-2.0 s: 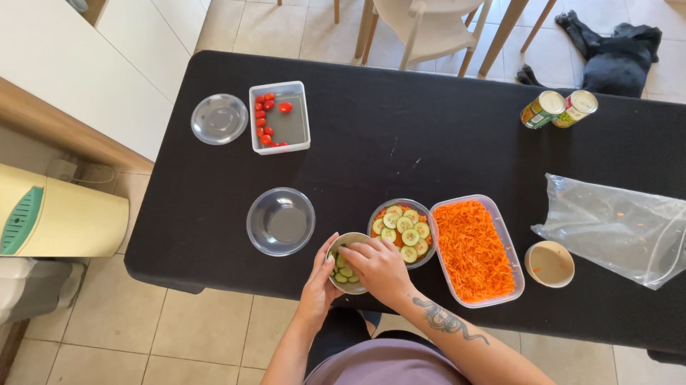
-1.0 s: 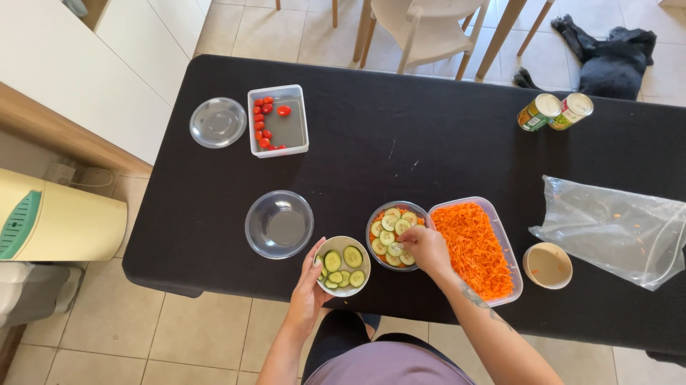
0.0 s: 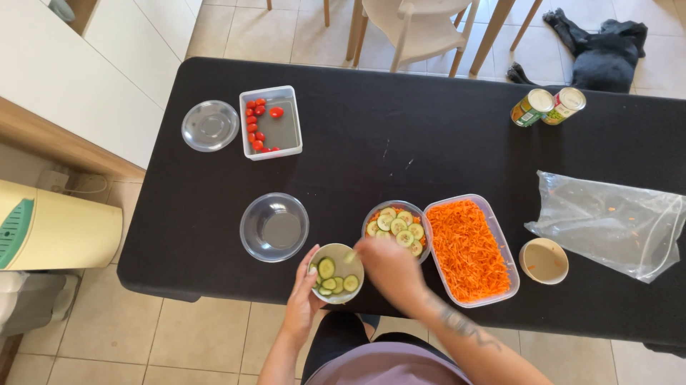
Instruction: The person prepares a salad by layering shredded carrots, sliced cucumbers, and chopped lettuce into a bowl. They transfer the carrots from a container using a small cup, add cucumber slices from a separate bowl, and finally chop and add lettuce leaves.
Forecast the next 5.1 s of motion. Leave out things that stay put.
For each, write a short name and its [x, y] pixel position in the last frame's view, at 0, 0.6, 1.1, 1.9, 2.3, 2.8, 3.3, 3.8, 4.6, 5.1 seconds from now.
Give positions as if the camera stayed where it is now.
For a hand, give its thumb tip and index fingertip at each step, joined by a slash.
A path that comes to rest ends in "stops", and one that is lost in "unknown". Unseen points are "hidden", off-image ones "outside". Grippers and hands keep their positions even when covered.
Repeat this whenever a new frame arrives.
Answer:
small cream bowl of cucumber slices: [336, 274] [337, 269] [340, 270] [333, 270] [333, 270] [311, 266] outside outside outside outside
cucumber slice: [349, 257] [389, 218] hidden hidden hidden hidden hidden hidden hidden hidden
left hand: [316, 270]/[317, 247] [315, 264]/[319, 243] [322, 261]/[327, 239] [310, 264]/[314, 244] [309, 265]/[314, 244] [269, 275]/[281, 246] outside outside outside outside
right hand: [368, 255]/[362, 252] [396, 224]/[395, 218] [344, 265]/[332, 258] [404, 233]/[401, 231] [405, 235]/[403, 227] [354, 264]/[344, 246] outside outside outside outside

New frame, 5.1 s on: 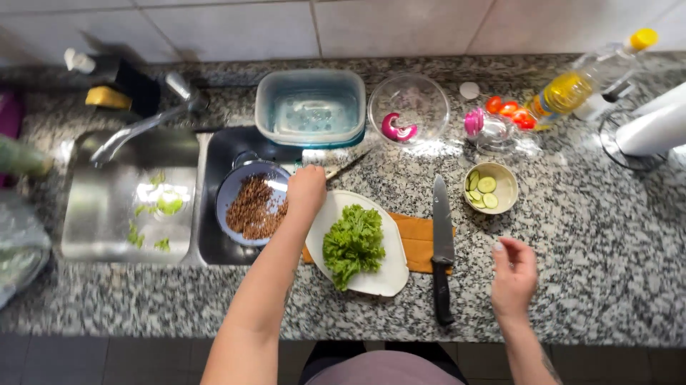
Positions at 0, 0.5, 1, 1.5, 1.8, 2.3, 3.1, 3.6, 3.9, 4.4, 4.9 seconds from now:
small knife with pale handle: [343, 168] [442, 228] [381, 233] [399, 229] [389, 222] [382, 213] [401, 241] [362, 223] [372, 217] [382, 178] [147, 169]
bunch of lettuce leaves: [353, 245] [359, 256] [365, 235] [363, 241] [365, 230] [356, 233] [346, 223] [345, 235] [345, 232] [266, 254] [124, 285]
left hand: [318, 188]/[318, 185] [357, 275]/[368, 235] [355, 247]/[367, 233] [348, 229]/[354, 226] [349, 241]/[353, 223] [341, 240]/[350, 220] [348, 220]/[340, 207] [345, 243]/[341, 221] [337, 242]/[335, 221] [246, 271]/[239, 246] [62, 296]/[64, 289]
right hand: [498, 247]/[501, 242] [406, 242]/[395, 254] [372, 253]/[374, 245] [375, 256]/[383, 253] [366, 249]/[374, 248] [363, 244]/[367, 240] [346, 252]/[355, 261] [327, 244]/[341, 249] [334, 232]/[345, 250] [309, 221]/[330, 227] [125, 210]/[126, 206]

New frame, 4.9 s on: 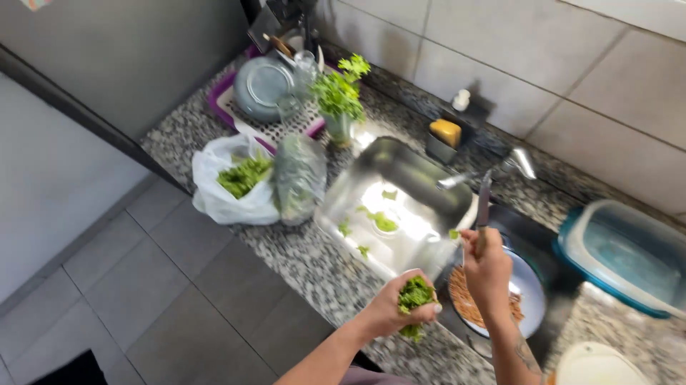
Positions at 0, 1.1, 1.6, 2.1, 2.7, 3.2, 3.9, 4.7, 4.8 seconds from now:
small knife with pale handle: [482, 214] outside outside outside outside outside outside outside outside
bunch of lettuce leaves: [415, 299] [460, 238] outside outside outside outside outside outside outside
left hand: [440, 306]/[429, 294] [475, 259]/[481, 261] unknown
right hand: [470, 245]/[477, 244] [456, 384]/[464, 378] outside outside outside outside outside outside outside

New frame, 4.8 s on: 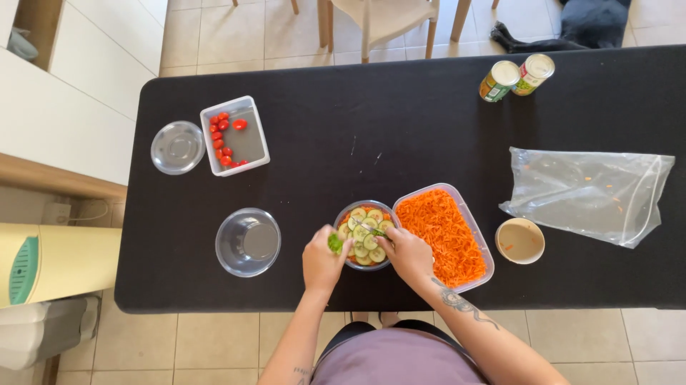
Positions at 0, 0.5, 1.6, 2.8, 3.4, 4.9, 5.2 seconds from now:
small knife with pale handle: [374, 230] [366, 234] [358, 240] [366, 233] [356, 238] [351, 235] [349, 239]
bunch of lettuce leaves: [334, 243] [331, 226] [354, 256] [333, 249] [359, 252] stops
left hand: [350, 240]/[338, 238] [350, 224]/[336, 224] [367, 269]/[359, 254] [352, 259]/[341, 249] [368, 260]/[366, 263] [366, 254]/[365, 259] [364, 249]/[360, 258]
right hand: [376, 239]/[387, 240] [375, 247]/[388, 251] [352, 273]/[375, 262] [374, 234]/[377, 262] [351, 261]/[368, 258] [353, 257]/[365, 250] [358, 253]/[367, 259]

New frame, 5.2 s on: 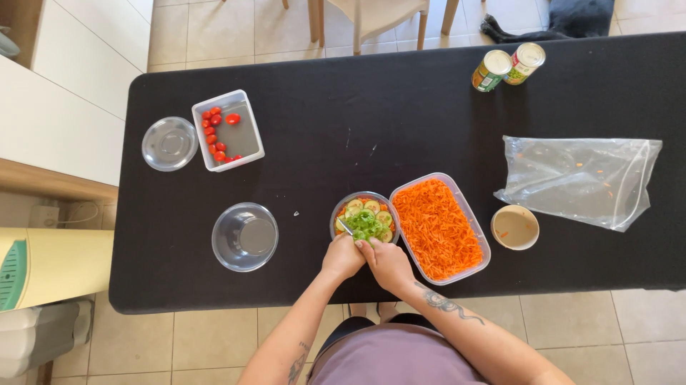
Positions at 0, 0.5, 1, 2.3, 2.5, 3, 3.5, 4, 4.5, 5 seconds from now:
small knife with pale handle: [348, 230] [349, 234] [350, 237] [359, 221] [360, 219] [344, 224] [349, 219] [343, 221] [352, 220] [346, 213]
bunch of lettuce leaves: [357, 238] [347, 228] [331, 235] [345, 226] [352, 230] [334, 232] [346, 235] [344, 228] [338, 230] [348, 233]
left hand: [364, 239]/[360, 249] [349, 234]/[343, 241] [336, 247]/[335, 239] [345, 229]/[340, 234] [349, 232]/[346, 227] [342, 237]/[332, 238] [353, 243]/[352, 241] [347, 232]/[345, 231] [338, 238]/[336, 237] [349, 240]/[346, 246]
right hand: [358, 244]/[367, 250] [350, 231]/[347, 247] [363, 221]/[345, 249] [350, 224]/[341, 251] [366, 220]/[362, 249] [340, 231]/[348, 254] [339, 240]/[353, 251] [345, 229]/[344, 254] [345, 236]/[353, 250] [338, 237]/[357, 249]

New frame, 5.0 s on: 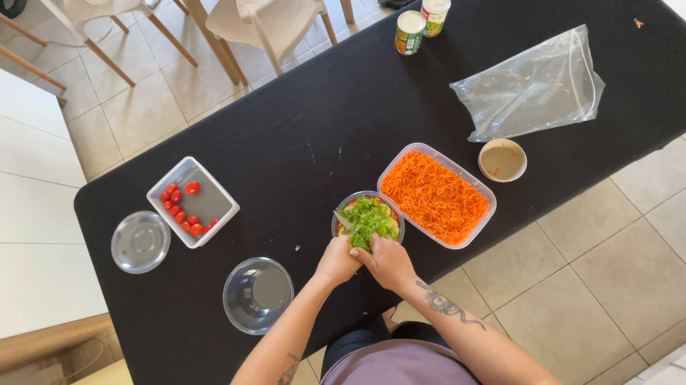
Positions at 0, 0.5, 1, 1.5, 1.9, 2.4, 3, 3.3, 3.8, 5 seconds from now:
small knife with pale handle: [346, 224] [345, 226] [361, 228] [352, 234] [349, 229] [355, 230] [345, 228] [341, 229] [344, 224] hidden
left hand: [362, 247]/[362, 254] [351, 239]/[351, 249] [355, 242]/[348, 245] [352, 249]/[349, 253] [354, 248]/[356, 253] [353, 250]/[355, 251] [357, 250]/[357, 240] [353, 246]/[351, 233] [355, 249]/[347, 224] [350, 247]/[352, 233]
right hand: [350, 250]/[374, 252] [353, 237]/[365, 259] [368, 223]/[374, 252] [347, 258]/[371, 262] [353, 244]/[364, 248] [351, 241]/[368, 258] [354, 246]/[365, 235] [351, 243]/[360, 258] [342, 235]/[367, 260] [361, 231]/[356, 250]

